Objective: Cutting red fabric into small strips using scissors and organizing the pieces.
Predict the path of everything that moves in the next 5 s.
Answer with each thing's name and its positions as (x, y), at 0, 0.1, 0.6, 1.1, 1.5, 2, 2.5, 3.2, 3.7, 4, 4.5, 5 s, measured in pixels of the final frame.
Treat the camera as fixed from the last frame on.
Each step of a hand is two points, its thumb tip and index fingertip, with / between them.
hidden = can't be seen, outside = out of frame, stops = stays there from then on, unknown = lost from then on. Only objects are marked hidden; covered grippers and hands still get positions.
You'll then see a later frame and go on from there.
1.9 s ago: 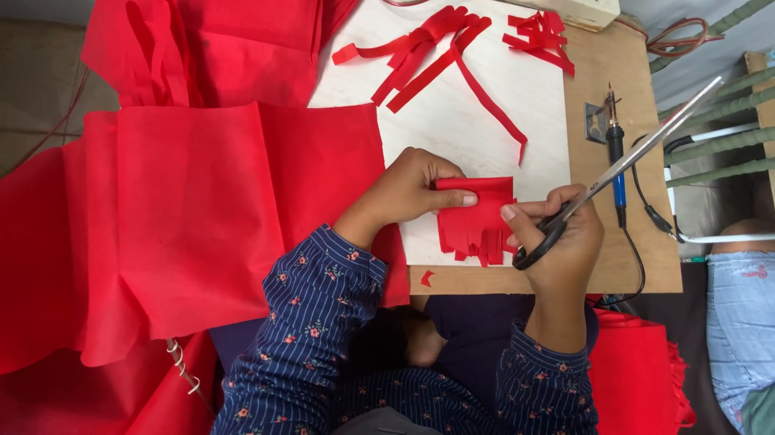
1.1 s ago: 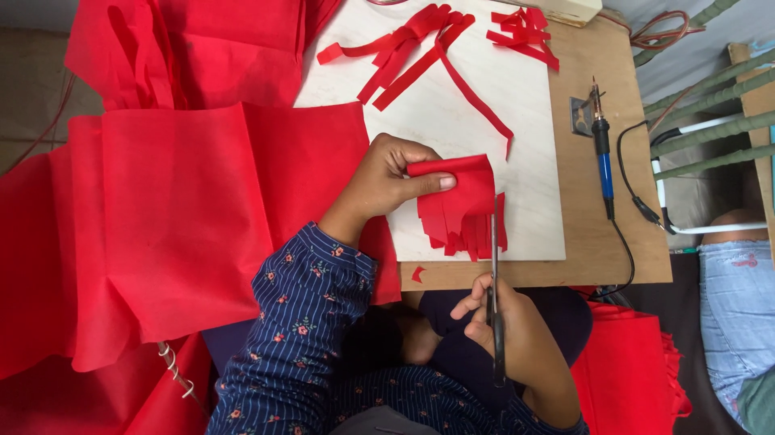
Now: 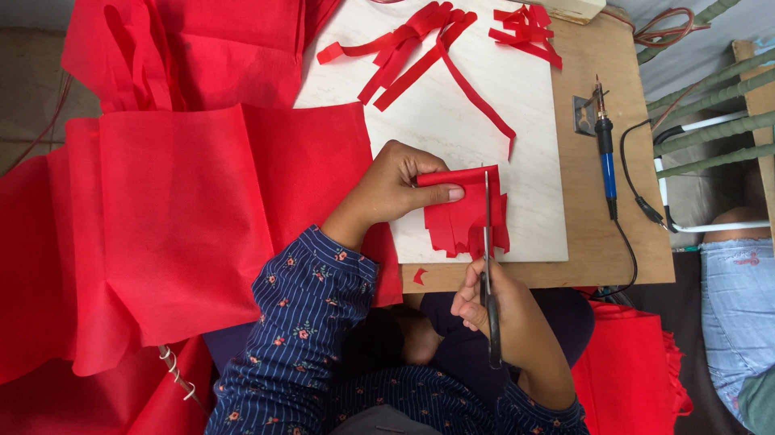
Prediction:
black-handled scissors: (489, 263) (489, 263) (487, 270) (483, 263) (481, 263) (481, 262) (477, 262) (555, 265) (534, 260) (527, 262) (536, 261) (530, 270)
small folded red fabric piece: (463, 203) (462, 203) (462, 205) (461, 209) (459, 216) (456, 221) (455, 229) (450, 269) (456, 275) (443, 282) (442, 283) (426, 268)
left hand: (463, 193)/(443, 205) (463, 194)/(442, 206) (462, 193)/(438, 204) (461, 201)/(438, 211) (462, 207)/(448, 215) (462, 213)/(453, 218) (462, 222)/(454, 225) (460, 257)/(429, 264) (447, 291)/(442, 271) (439, 304)/(448, 263) (433, 292)/(446, 266) (425, 281)/(428, 248)
right hand: (455, 301)/(466, 290) (454, 300)/(468, 292) (458, 302)/(476, 303) (456, 299)/(467, 300) (453, 291)/(464, 296) (452, 292)/(463, 297) (449, 284)/(454, 289) (485, 283)/(511, 282) (465, 265)/(510, 268) (454, 273)/(498, 275) (455, 276)/(500, 278) (489, 302)/(495, 289)

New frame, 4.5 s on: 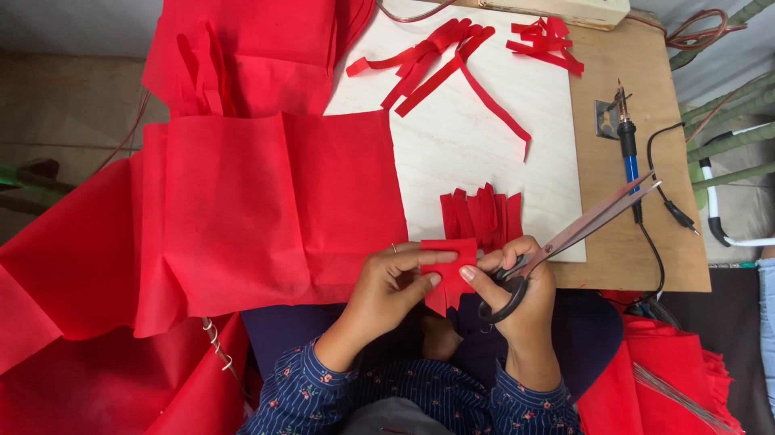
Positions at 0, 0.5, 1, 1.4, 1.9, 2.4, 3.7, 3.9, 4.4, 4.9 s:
black-handled scissors: (540, 255) (529, 260) (450, 304) (448, 301) (450, 300) (453, 300) (457, 297) (456, 295) (449, 285) (442, 257)
small folded red fabric piece: (448, 272) (432, 256) (420, 243) (421, 247) (422, 246) (425, 245) (431, 257) (430, 255) (426, 250) (419, 231)
left hand: (438, 279)/(451, 255) (431, 268)/(434, 238) (424, 256)/(420, 226) (426, 259)/(421, 227) (427, 259)/(423, 227) (429, 257)/(425, 224) (438, 266)/(438, 240) (437, 265)/(437, 237) (431, 261)/(433, 235) (425, 241)/(429, 212)
right hand: (462, 267)/(505, 270) (488, 288)/(497, 279) (419, 347)/(431, 323) (416, 349)/(430, 324) (421, 343)/(438, 329) (425, 339)/(446, 332) (432, 328)/(447, 329) (430, 326)/(448, 327) (428, 314)/(442, 315) (416, 278)/(427, 290)

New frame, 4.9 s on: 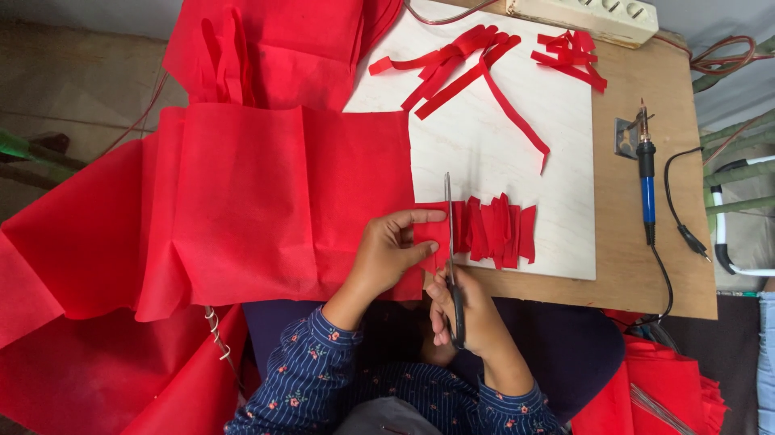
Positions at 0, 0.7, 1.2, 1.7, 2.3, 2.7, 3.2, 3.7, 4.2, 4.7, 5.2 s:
black-handled scissors: (452, 263) (436, 310) (436, 307) (437, 306) (438, 306) (439, 306) (442, 306) (445, 307) stops
small folded red fabric piece: (431, 236) (403, 225) (407, 237) (408, 239) (408, 239) (411, 239) (416, 240) (421, 245) (425, 246) (430, 249) (431, 263)
left hand: (436, 246)/(443, 217) (407, 241)/(402, 201) (412, 261)/(412, 208) (416, 265)/(412, 209) (415, 265)/(411, 208) (418, 265)/(413, 207) (421, 265)/(415, 202) (428, 271)/(416, 198) (430, 271)/(424, 201) (423, 245)/(423, 230) (428, 255)/(430, 234)
right hand: (425, 283)/(434, 295) (415, 343)/(426, 337) (413, 343)/(428, 335) (411, 341)/(430, 333) (416, 341)/(433, 334) (415, 338)/(433, 336) (418, 337)/(440, 337) (422, 341)/(444, 338) (422, 332)/(442, 333) (424, 332)/(445, 334) (427, 336)/(439, 334)

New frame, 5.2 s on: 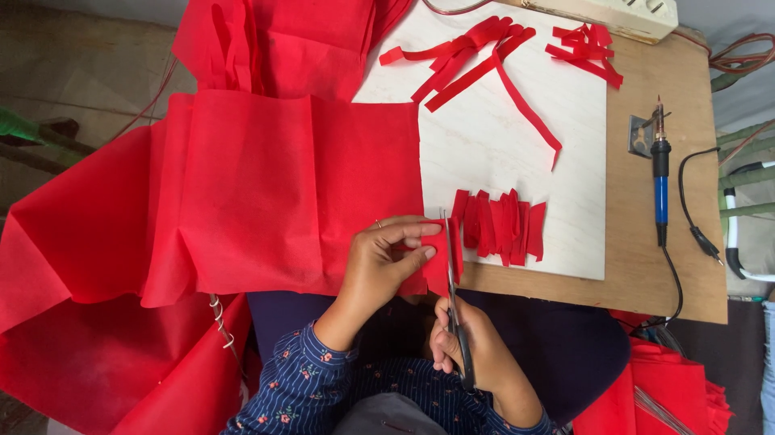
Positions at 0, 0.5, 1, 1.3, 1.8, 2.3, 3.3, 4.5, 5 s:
black-handled scissors: (453, 297) (455, 292) (446, 283) (442, 275) (444, 265) (447, 251) (428, 302) (432, 292) (436, 287)
small folded red fabric piece: (437, 257) (440, 251) (430, 247) (427, 242) (427, 234) (428, 227) (408, 216) (411, 221) (419, 229)
narrow red fabric strip: hidden hidden hidden hidden (446, 222) (432, 191) stops
left hand: (434, 250)/(437, 228) (439, 244)/(440, 218) (430, 241)/(431, 214) (427, 236)/(427, 209) (426, 226)/(427, 201) (427, 223)/(429, 198) (408, 243)/(397, 193) (414, 247)/(405, 194) (422, 254)/(415, 201)
right hand: (430, 331)/(443, 329) (427, 321)/(444, 324) (421, 312)/(440, 315) (417, 302)/(433, 306) (417, 292)/(431, 297) (422, 272)/(424, 282) (408, 343)/(418, 329) (407, 323)/(428, 324) (410, 318)/(430, 320)

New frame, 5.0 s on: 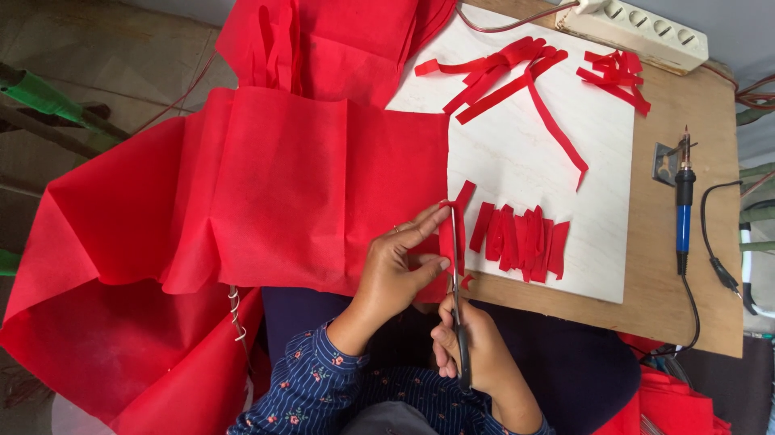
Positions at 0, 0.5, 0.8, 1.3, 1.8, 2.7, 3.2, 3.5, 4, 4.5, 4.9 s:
black-handled scissors: (457, 297) (456, 295) (461, 293) (462, 290) (467, 280) (468, 273) (593, 259) (633, 259) (614, 262) (616, 281) (616, 281)
small folded red fabric piece: (448, 238) (448, 238) (453, 245) (453, 245) (461, 251) (457, 256) (391, 243) (428, 308) (445, 318) (454, 353) (457, 371)
left hand: (448, 262)/(446, 209) (448, 262)/(445, 207) (453, 270)/(453, 215) (450, 269)/(454, 217) (457, 273)/(464, 226) (454, 276)/(462, 224) (393, 257)/(388, 209) (418, 302)/(438, 288) (445, 298)/(429, 236) (457, 332)/(452, 272) (439, 363)/(445, 313)
right hand: (429, 326)/(448, 329) (427, 326)/(447, 329) (434, 320)/(452, 325) (432, 317)/(450, 323) (438, 301)/(451, 311) (442, 292)/(444, 298) (552, 287)/(574, 278) (613, 287)/(634, 285) (602, 292)/(632, 259) (495, 325)/(493, 304) (485, 313)/(481, 304)

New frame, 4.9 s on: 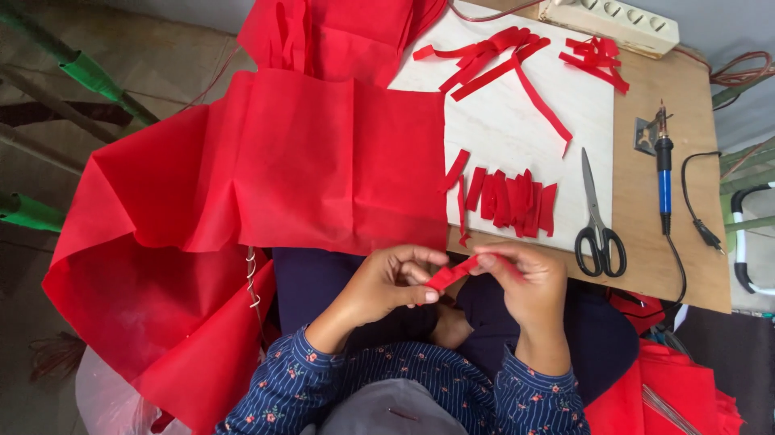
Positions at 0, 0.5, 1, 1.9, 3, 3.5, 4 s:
small folded red fabric piece: (454, 273) (471, 248) (463, 260) (407, 278) (407, 321) stops
narrow red fabric strip: (455, 170) (455, 170) (455, 170) (455, 170) (463, 186) (455, 261) (524, 231)
left hand: (441, 300)/(446, 259) (386, 241)/(387, 235) (322, 229)/(311, 201) (378, 220)/(367, 192) (408, 263)/(407, 252) (449, 271)/(447, 255) (353, 241)/(350, 238)
right hand: (482, 255)/(478, 245) (526, 251)/(530, 240) (526, 258)/(531, 249) (453, 335)/(455, 325) (459, 193)/(467, 181) (457, 264)/(466, 258) (585, 262)/(595, 270)

